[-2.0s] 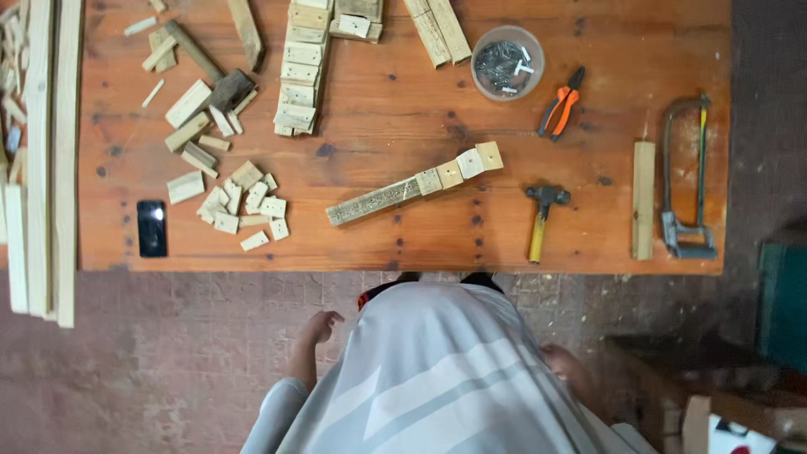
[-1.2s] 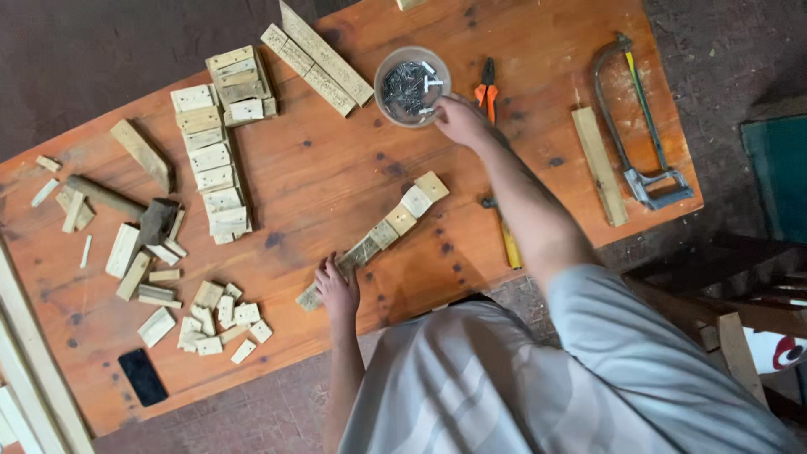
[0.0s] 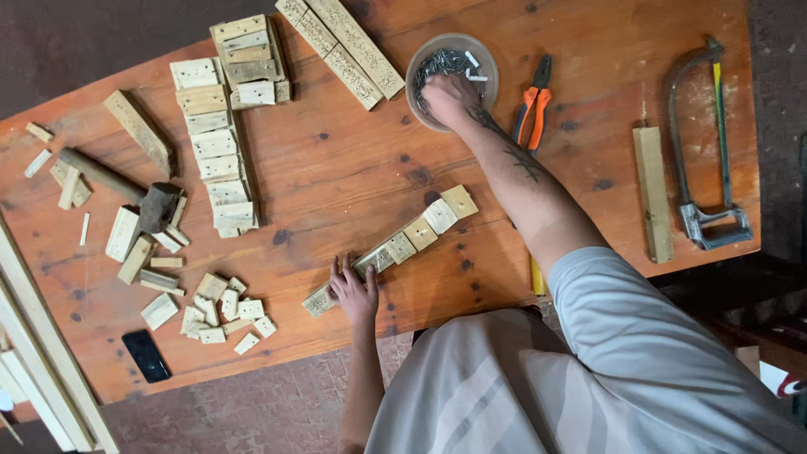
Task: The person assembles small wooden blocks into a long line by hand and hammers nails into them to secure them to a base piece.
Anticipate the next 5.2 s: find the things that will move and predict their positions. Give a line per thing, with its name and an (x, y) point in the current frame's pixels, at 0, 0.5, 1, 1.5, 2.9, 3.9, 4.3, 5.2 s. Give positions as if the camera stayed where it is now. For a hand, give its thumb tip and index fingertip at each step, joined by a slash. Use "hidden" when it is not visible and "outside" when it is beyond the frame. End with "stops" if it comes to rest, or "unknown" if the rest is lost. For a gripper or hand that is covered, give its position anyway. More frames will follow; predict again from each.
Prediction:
small pale wooden block with holes: (230, 304) (230, 304) (230, 304) (230, 304) (229, 323) (375, 271) stops
left hand: (370, 267)/(348, 255) (371, 270)/(345, 259) (347, 304)/(342, 298) (237, 361)/(224, 354) (251, 323)/(231, 320) (358, 278)/(345, 246) (376, 271)/(367, 255) (383, 286)/(365, 256)
right hand: (438, 101)/(434, 101) (427, 157)/(435, 154) (390, 313)/(387, 307) (362, 292)/(356, 293) (359, 322)/(356, 317) (419, 312)/(419, 309) (392, 282)/(391, 280) (392, 260)/(388, 258)

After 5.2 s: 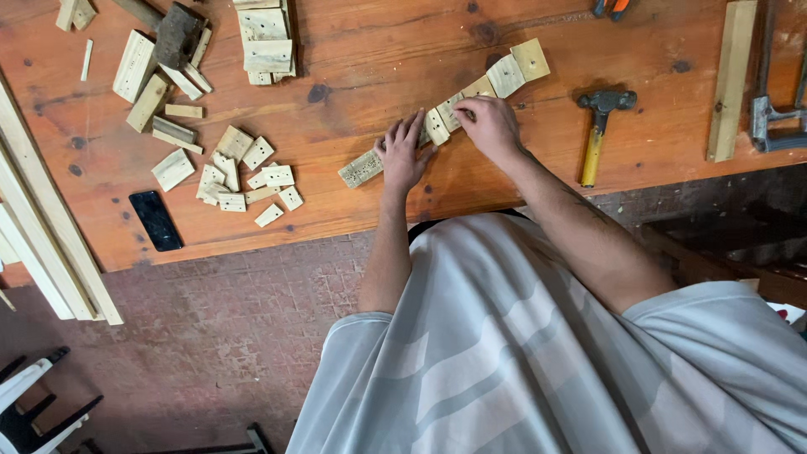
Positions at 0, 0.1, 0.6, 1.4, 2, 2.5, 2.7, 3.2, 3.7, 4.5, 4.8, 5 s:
yellow-handled hammer: (599, 126) (599, 126) (599, 126) (599, 126) (599, 126) (599, 126) (599, 126) (599, 120) (453, 131) (460, 125) (464, 130) (449, 128)
small metal nail: (454, 111) (451, 111) (436, 115) (432, 117) (431, 116) (435, 120) (434, 121) (435, 120) (435, 121) (433, 123) (431, 127) hidden
left hand: (436, 150)/(424, 110) (435, 150)/(424, 109) (434, 149)/(422, 109) (432, 136)/(424, 107) (432, 121)/(432, 112) (435, 120)/(431, 118) (436, 121)/(432, 121) (435, 121)/(431, 119) (428, 125)/(425, 123) (433, 123)/(428, 118) (423, 137)/(395, 111) (406, 143)/(385, 124)
right hand: (457, 111)/(453, 108) (454, 110)/(450, 108) (438, 110)/(438, 113) (434, 115)/(432, 114) (439, 113)/(435, 116) (451, 120)/(450, 120) (553, 128)/(578, 115) (568, 140)/(580, 153) (466, 154)/(480, 151) (467, 147)/(483, 140) (467, 150)/(481, 140) (459, 150)/(473, 143)

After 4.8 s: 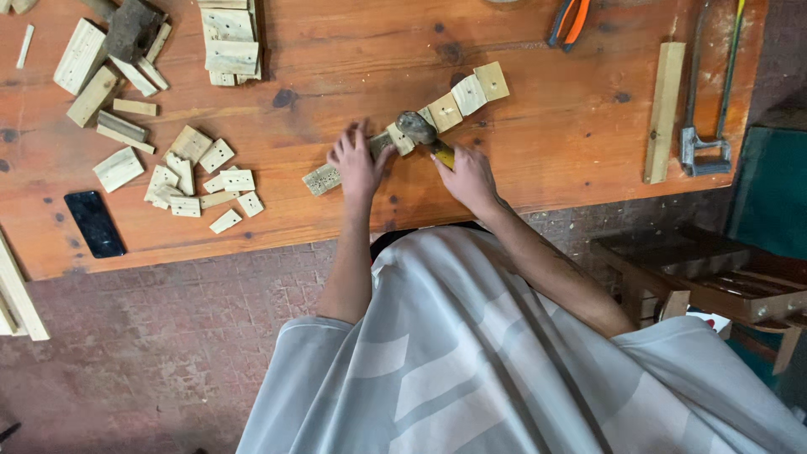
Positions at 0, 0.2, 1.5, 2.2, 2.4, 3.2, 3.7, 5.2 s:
yellow-handled hammer: (431, 141) (417, 139) (505, 154) (434, 141) (503, 135) (465, 144) (418, 140) (538, 143)
left hand: (391, 147)/(364, 120) (374, 152)/(354, 132) (407, 143)/(397, 120) (381, 160)/(360, 130) (400, 151)/(398, 128) (409, 150)/(392, 120) (410, 152)/(384, 120) (394, 130)/(394, 128)
right hand: (434, 161)/(448, 153) (426, 161)/(440, 154) (487, 174)/(501, 182) (436, 160)/(450, 156) (490, 154)/(505, 160) (460, 165)/(474, 159) (425, 160)/(444, 145) (527, 167)/(542, 168)

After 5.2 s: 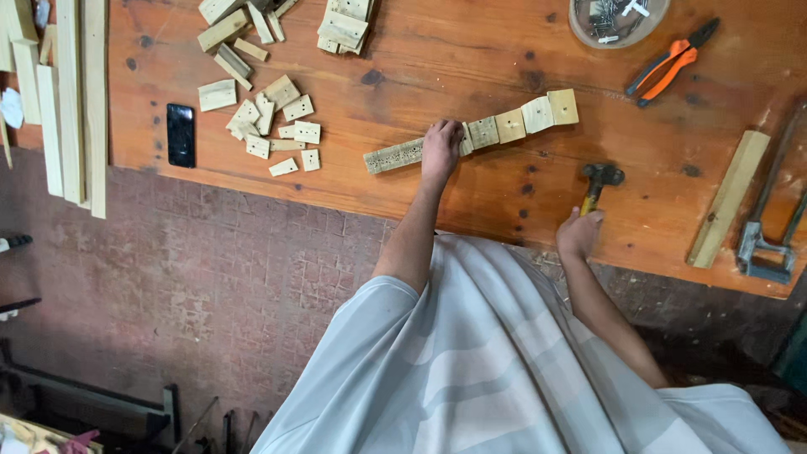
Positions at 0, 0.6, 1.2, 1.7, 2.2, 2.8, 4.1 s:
yellow-handled hammer: (595, 189) (585, 196) (578, 200) stops
pale wooden block with a chipped end: (265, 113) (265, 113) (265, 113) (264, 109) (315, 115) (449, 157) (442, 152)
left hand: (462, 133)/(462, 131) (366, 170)/(361, 158) (299, 145)/(306, 125) (276, 122)/(251, 99) (319, 130)/(310, 109) (419, 170)/(417, 141) (430, 154)/(424, 141)
right hand: (577, 208)/(592, 215) (568, 216)/(591, 217) (465, 170)/(473, 174) (331, 160)/(333, 155) (338, 156)/(347, 135) (451, 174)/(455, 173) (649, 27)/(642, 21)

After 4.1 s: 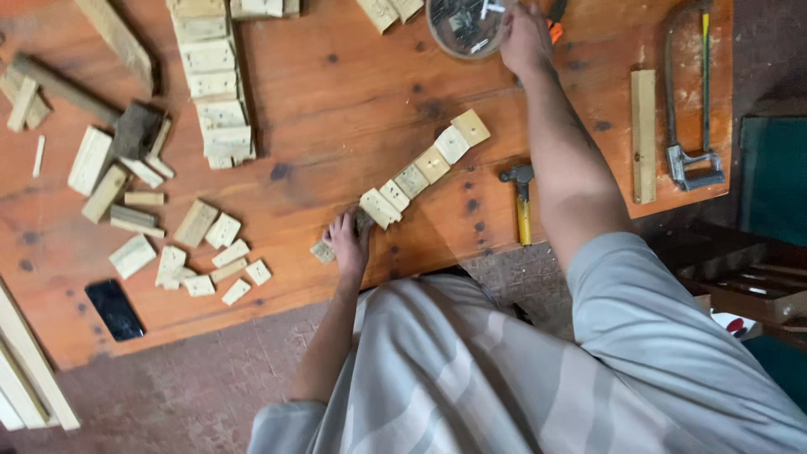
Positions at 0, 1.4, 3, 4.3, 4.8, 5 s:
right hand: (514, 26)/(505, 22) (478, 27)/(478, 26) unknown

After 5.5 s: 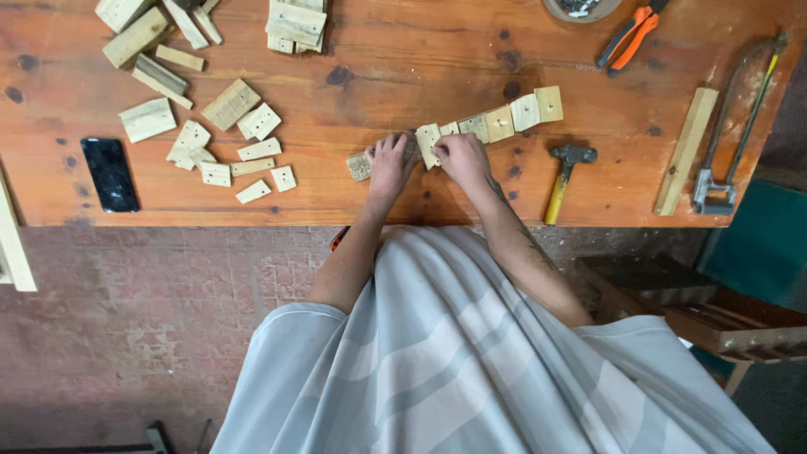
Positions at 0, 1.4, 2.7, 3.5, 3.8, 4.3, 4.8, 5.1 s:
yellow-handled hammer: (565, 175) (565, 175) (456, 152) (494, 141) (560, 162) (592, 159) (584, 163) (588, 169)
left hand: (421, 158)/(412, 143) (420, 160)/(407, 140) (392, 158)/(372, 141) (395, 161)/(379, 139) (440, 167)/(442, 140) (438, 160)/(435, 147) (427, 209)/(431, 197) (358, 203)/(356, 181)
right hand: (435, 148)/(435, 150) (519, 163)/(533, 168) (458, 172)/(474, 177) (486, 167)/(495, 177) (542, 172)/(547, 188) (573, 173)/(581, 180) (564, 178)/(585, 179) (561, 182)/(587, 172)

